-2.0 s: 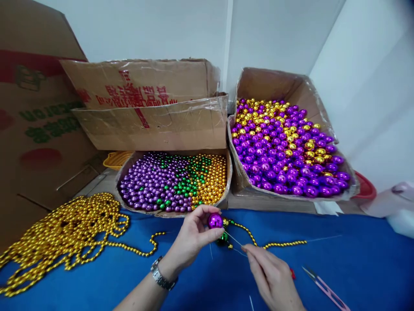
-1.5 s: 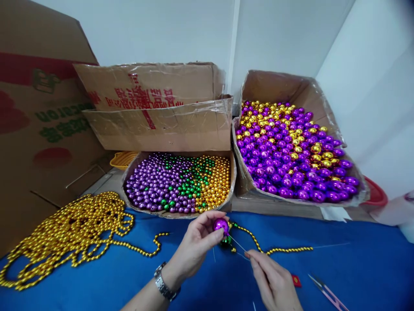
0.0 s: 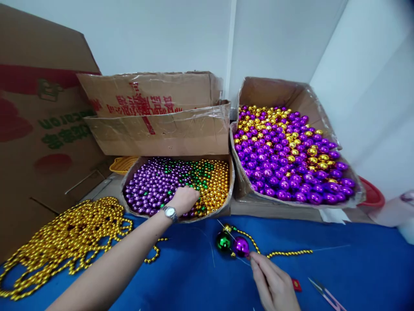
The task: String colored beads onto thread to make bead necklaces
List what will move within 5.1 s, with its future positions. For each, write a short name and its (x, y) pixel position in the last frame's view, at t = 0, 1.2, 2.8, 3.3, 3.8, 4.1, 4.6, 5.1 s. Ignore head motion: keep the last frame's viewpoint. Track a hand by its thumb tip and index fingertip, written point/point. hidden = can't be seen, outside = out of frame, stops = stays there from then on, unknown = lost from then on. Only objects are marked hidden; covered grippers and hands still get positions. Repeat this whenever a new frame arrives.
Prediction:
long threaded needle: (233, 238) (230, 230) hidden hidden (256, 211) (240, 222) (236, 225) (236, 234)
large purple bead: (241, 247) (238, 240) hidden hidden (264, 226) (249, 235) (245, 238) (243, 245)
small green bead: hidden (213, 209) hidden hidden (258, 214) (241, 224) (237, 226) (234, 233)
large gold bead: hidden hidden hidden hidden (242, 170) (221, 192) (217, 200) (224, 218)
left hand: (192, 196)/(195, 201) (213, 208)/(216, 204) (256, 134)/(253, 130) (262, 139)/(260, 136) (239, 165)/(244, 164) (219, 190)/(224, 184) (217, 198)/(221, 190) (226, 223)/(227, 206)

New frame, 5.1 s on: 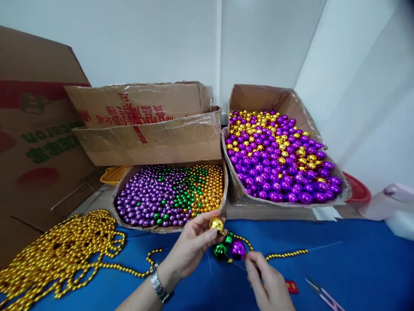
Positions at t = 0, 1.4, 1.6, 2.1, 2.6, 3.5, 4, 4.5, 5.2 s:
long threaded needle: (230, 240) (226, 245) (232, 244) (236, 243) (240, 243) (229, 240) (228, 241) (226, 243) (222, 243)
large purple bead: (238, 251) (234, 259) (240, 261) (243, 259) (246, 258) (238, 255) (237, 256) (236, 258) (233, 258)
small green bead: (229, 239) (228, 248) (234, 249) (238, 248) (242, 246) (231, 242) (230, 244) (228, 245) (225, 247)
large gold bead: (217, 225) (219, 236) (226, 236) (231, 235) (235, 233) (221, 230) (221, 232) (218, 234) (214, 235)
left hand: (218, 230)/(220, 213) (214, 242)/(215, 221) (206, 240)/(212, 224) unknown
right hand: (250, 263)/(244, 266) (242, 264)/(237, 251) (246, 265)/(240, 251) unknown

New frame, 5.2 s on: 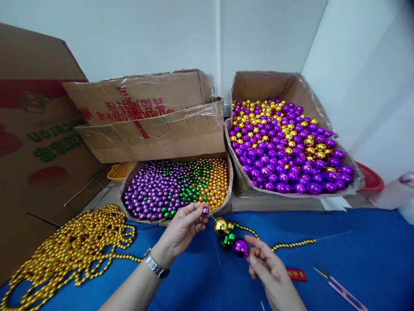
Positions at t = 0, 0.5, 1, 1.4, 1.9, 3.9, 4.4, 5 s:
long threaded needle: (229, 234) (231, 259) (232, 246) hidden hidden (205, 245) (201, 261) (202, 262)
large purple bead: (241, 248) (240, 267) (234, 278) hidden hidden (205, 238) stops
small green bead: (232, 238) (233, 261) hidden hidden hidden (204, 252) stops
large gold bead: (221, 226) (225, 254) hidden hidden hidden (212, 253) stops
small light purple bead: (206, 210) (219, 248) hidden hidden hidden (223, 252) stops
left hand: (204, 208)/(208, 207) (218, 244)/(219, 247) (228, 240)/(232, 239) (263, 285)/(263, 253) (232, 247)/(244, 243) unknown
right hand: (252, 251)/(246, 239) (250, 271)/(242, 257) (241, 257)/(231, 256) (274, 233)/(260, 229) outside/(400, 204) (226, 274)/(216, 267) (230, 285)/(219, 278) (230, 284)/(219, 277)

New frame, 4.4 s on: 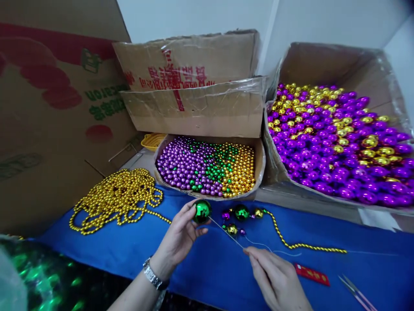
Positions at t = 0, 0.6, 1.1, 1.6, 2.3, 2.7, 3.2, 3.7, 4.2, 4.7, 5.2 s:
long threaded needle: (226, 232) (227, 234) (229, 237) (230, 231) (249, 225) (250, 223) (256, 213) (253, 215) (250, 220) (250, 224) (276, 216)
extra-large green bead: (201, 212) (200, 211) (208, 217) (234, 236) (252, 233) (251, 230) (257, 221) (254, 223) (250, 226) (249, 229) (251, 239)
small gold bead: hidden hidden hidden hidden hidden hidden (236, 185) (232, 191) (232, 193) (236, 207) hidden
left hand: (197, 208)/(200, 201) (198, 210)/(198, 198) (213, 225)/(204, 203) (219, 233)/(208, 195) (237, 181)/(239, 181) (245, 181)/(250, 180) (239, 184)/(242, 181) (235, 189)/(240, 187) (236, 191)/(236, 190) (246, 209)/(242, 200) (267, 212)/(266, 213)
right hand: (255, 261)/(245, 252) (254, 261)/(243, 251) (250, 259)/(239, 249) (251, 256)/(242, 251) (272, 253)/(260, 247) (269, 251)/(260, 245) (277, 246)/(267, 240) (273, 249)/(264, 242) (272, 251)/(263, 244) (268, 253)/(259, 244) (270, 242)/(262, 227)

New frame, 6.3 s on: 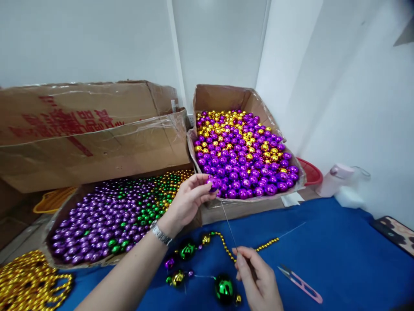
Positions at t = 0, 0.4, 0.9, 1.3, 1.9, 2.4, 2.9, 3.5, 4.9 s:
long threaded needle: (229, 225) (210, 234) (206, 243) (204, 248) (203, 249) (203, 256) (200, 263) (199, 269) (191, 249)
large purple bead: (213, 184) (185, 218) (176, 227) (174, 231) (170, 232) (175, 244) (173, 250) (174, 261) (199, 259)
left hand: (213, 184)/(213, 179) (187, 224)/(193, 206) (179, 234)/(190, 215) (177, 238)/(184, 220) (174, 240)/(177, 223) (180, 255)/(184, 233) (179, 258)/(181, 238) (182, 279)/(184, 249) (166, 223)/(167, 219)
right hand: (239, 258)/(232, 253) (232, 265)/(223, 260) (231, 269)/(222, 264) (232, 272)/(222, 263) (229, 273)/(220, 267) (224, 274)/(215, 268) (219, 280)/(208, 274) (213, 280)/(205, 281) (213, 276)/(205, 274)

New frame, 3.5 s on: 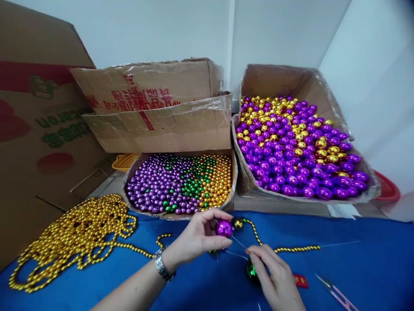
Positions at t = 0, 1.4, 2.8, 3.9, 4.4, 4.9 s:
long threaded needle: (239, 243) (234, 224) (249, 222) hidden hidden (258, 206)
large purple bead: (224, 229) (241, 234) (256, 232) hidden hidden (266, 221)
small green bead: hidden (217, 197) (237, 193) hidden hidden (259, 208)
left hand: (233, 246)/(231, 222) (216, 195)/(215, 192) (242, 196)/(237, 189) (255, 142)/(257, 139) (257, 127)/(254, 126) (242, 163)/(245, 160)
right hand: (254, 256)/(245, 254) (255, 253)/(247, 249) (273, 253)/(263, 245) unknown

